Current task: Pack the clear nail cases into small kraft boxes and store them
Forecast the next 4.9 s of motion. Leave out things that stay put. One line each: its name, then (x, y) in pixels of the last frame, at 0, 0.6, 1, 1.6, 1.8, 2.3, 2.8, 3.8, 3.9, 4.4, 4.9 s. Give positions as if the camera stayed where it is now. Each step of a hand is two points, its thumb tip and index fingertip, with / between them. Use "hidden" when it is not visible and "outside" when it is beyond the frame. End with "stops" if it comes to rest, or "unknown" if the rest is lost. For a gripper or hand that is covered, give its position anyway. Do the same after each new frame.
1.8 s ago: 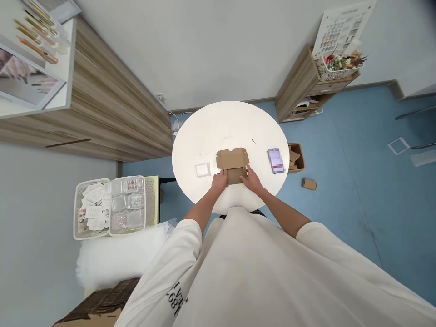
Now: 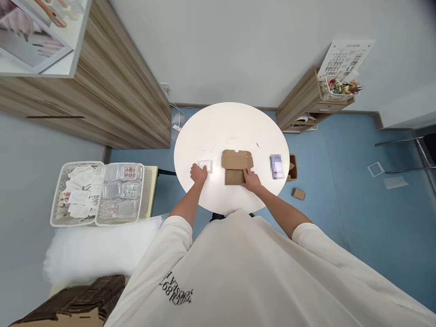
small kraft cardboard box: (236, 170) (236, 170) (237, 168) (239, 168) (239, 167) (238, 169) (239, 171) (236, 178) (236, 179) (236, 179) (236, 173)
white foam-wrapped nail case: (206, 166) (209, 165) (234, 175) (239, 177) (238, 177) (238, 178) (238, 178) hidden hidden hidden hidden
left hand: (205, 167)/(198, 165) (208, 166)/(206, 168) (231, 179)/(229, 179) (234, 179)/(234, 174) (230, 173)/(229, 169) (224, 161)/(225, 162) (221, 158)/(225, 164) (224, 182)/(223, 177) (223, 184)/(223, 180) (225, 189)/(226, 180) (225, 176)/(224, 168)
right hand: (242, 185)/(243, 171) (242, 185)/(243, 171) (243, 185)/(243, 171) (243, 185)/(243, 171) (243, 186)/(244, 170) (253, 162)/(250, 163) (262, 160)/(251, 164) (246, 185)/(244, 179) (246, 188)/(244, 181) (245, 189)/(245, 181) (247, 178)/(247, 169)

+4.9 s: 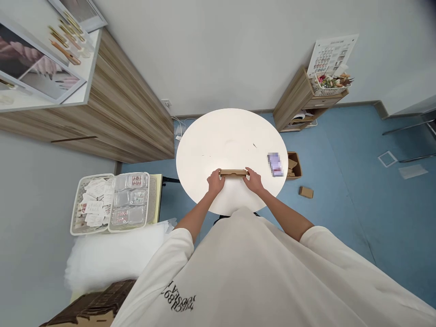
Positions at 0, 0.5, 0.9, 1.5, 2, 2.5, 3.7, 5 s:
small kraft cardboard box: (234, 173) (234, 171) (234, 171) (233, 172) (234, 177) (233, 183) (265, 173) (322, 160)
left hand: (223, 177)/(222, 169) (222, 172)/(223, 167) (222, 172)/(225, 167) (222, 183)/(223, 168) (222, 184)/(224, 175) (223, 197)/(224, 188) (258, 183)/(256, 171) (321, 162)/(321, 155)
right hand: (244, 177)/(245, 168) (245, 171)/(245, 165) (245, 171)/(243, 166) (239, 182)/(244, 167) (242, 182)/(243, 173) (243, 191)/(243, 184) (275, 181)/(279, 177) unknown

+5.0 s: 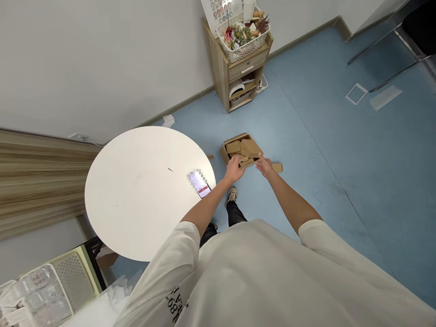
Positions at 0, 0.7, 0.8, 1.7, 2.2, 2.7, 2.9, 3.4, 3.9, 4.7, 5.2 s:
small kraft cardboard box: (248, 161) (232, 163) (232, 163) hidden hidden hidden hidden hidden hidden hidden hidden
clear hinged plastic nail case: hidden hidden hidden hidden hidden hidden hidden outside outside (48, 313) (109, 258)
left hand: (243, 167)/(243, 157) (229, 171)/(229, 161) (224, 174)/(224, 163) (140, 252)/(135, 240) (112, 288)/(104, 278) (85, 317)/(78, 309) outside/(55, 320) outside outside (46, 326)/(39, 321) (104, 272)/(102, 263)

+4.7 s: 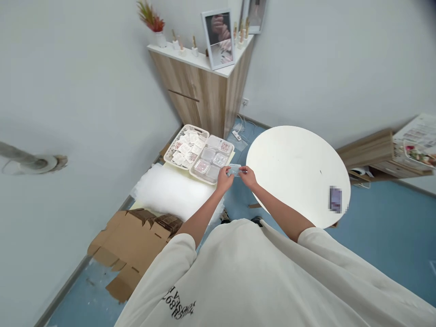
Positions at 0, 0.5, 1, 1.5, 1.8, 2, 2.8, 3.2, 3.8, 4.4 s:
clear hinged plastic nail case: (234, 170) (278, 180) (296, 190) (295, 190) (296, 191) (297, 189) stops
left hand: (232, 175)/(231, 169) (277, 184)/(277, 178) (299, 195)/(296, 190) (296, 198)/(293, 194) (296, 198)/(293, 190) (297, 194)/(295, 188) (296, 185)/(295, 183) (296, 186)/(295, 184) (291, 193)/(289, 187) (291, 192)/(289, 188)
right hand: (240, 173)/(240, 170) (286, 185)/(284, 182) (302, 196)/(299, 192) (302, 194)/(297, 187) (303, 197)/(300, 192) (305, 196)/(301, 191) (306, 188)/(301, 187) (306, 191)/(300, 188) (306, 192)/(303, 185) (306, 199)/(303, 194)

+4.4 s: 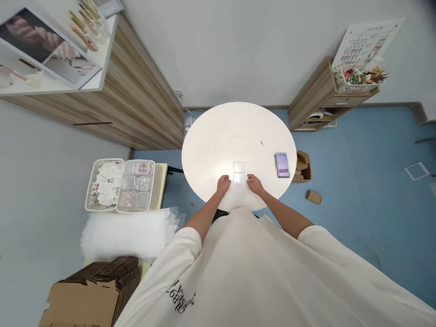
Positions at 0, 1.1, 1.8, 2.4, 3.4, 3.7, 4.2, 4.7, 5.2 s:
card of press-on nails: hidden hidden (83, 195) (65, 198) (219, 175) (234, 179) (239, 180) stops
left hand: (230, 182)/(229, 177) (149, 191)/(150, 186) (100, 195)/(93, 190) (82, 195)/(78, 191) (219, 173)/(217, 171) (231, 182)/(229, 176) (237, 185)/(234, 179) (236, 183)/(234, 178) (234, 182)/(233, 177)
right hand: (248, 181)/(247, 175) (170, 188)/(166, 187) (124, 195)/(122, 195) (121, 195)/(118, 196) (225, 176)/(225, 176) (239, 178)/(239, 180) (245, 182)/(244, 180) (243, 181)/(244, 179) (246, 181)/(245, 176)

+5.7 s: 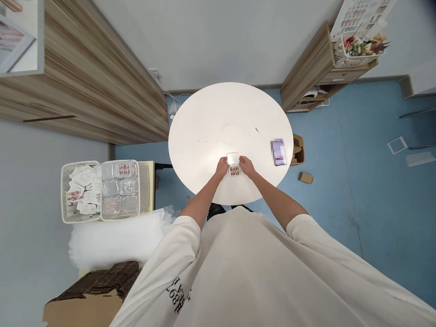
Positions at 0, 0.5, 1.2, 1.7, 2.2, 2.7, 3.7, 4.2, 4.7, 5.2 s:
clear hinged plastic nail case: (234, 164) (232, 163) (231, 166) (231, 166) (232, 164) (231, 164) (207, 163) stops
card of press-on nails: (234, 171) (234, 171) (232, 167) (232, 166) (232, 165) (232, 165) (216, 164) (209, 163) stops
left hand: (229, 164)/(229, 158) (229, 164)/(224, 153) (225, 176)/(227, 166) (223, 187)/(230, 172) (224, 187)/(231, 170) (225, 189)/(231, 172) (205, 185)/(209, 169) (202, 194)/(204, 178) (193, 225)/(194, 216) (155, 249)/(153, 240)
right hand: (240, 164)/(239, 156) (237, 162)/(239, 152) (238, 173)/(238, 165) (241, 184)/(236, 170) (240, 184)/(236, 169) (241, 183)/(236, 168) (217, 179)/(213, 165) (225, 190)/(225, 179) (214, 208)/(210, 201) (183, 227)/(179, 222)

